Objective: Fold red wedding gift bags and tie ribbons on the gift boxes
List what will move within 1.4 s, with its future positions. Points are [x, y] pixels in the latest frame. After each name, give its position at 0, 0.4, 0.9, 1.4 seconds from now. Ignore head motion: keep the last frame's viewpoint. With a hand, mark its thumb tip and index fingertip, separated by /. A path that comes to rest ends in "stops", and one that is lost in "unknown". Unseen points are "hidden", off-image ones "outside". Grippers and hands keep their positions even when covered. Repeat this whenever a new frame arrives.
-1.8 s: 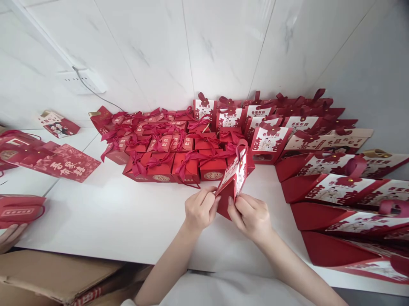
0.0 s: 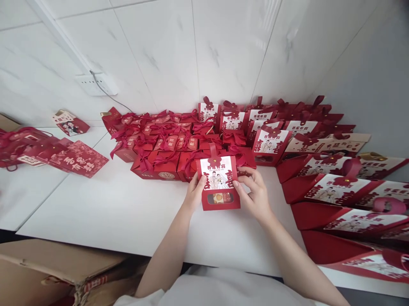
red gift bag with white wedding couple panel and window: [219, 182] [225, 187] [207, 198] [202, 200]
left hand: [205, 175]/[209, 170] [211, 184]/[210, 172] [191, 202]/[185, 201] [196, 210]/[190, 228]
right hand: [236, 182]/[234, 183] [240, 185]/[239, 188] [215, 212]/[215, 218] [209, 227]/[210, 225]

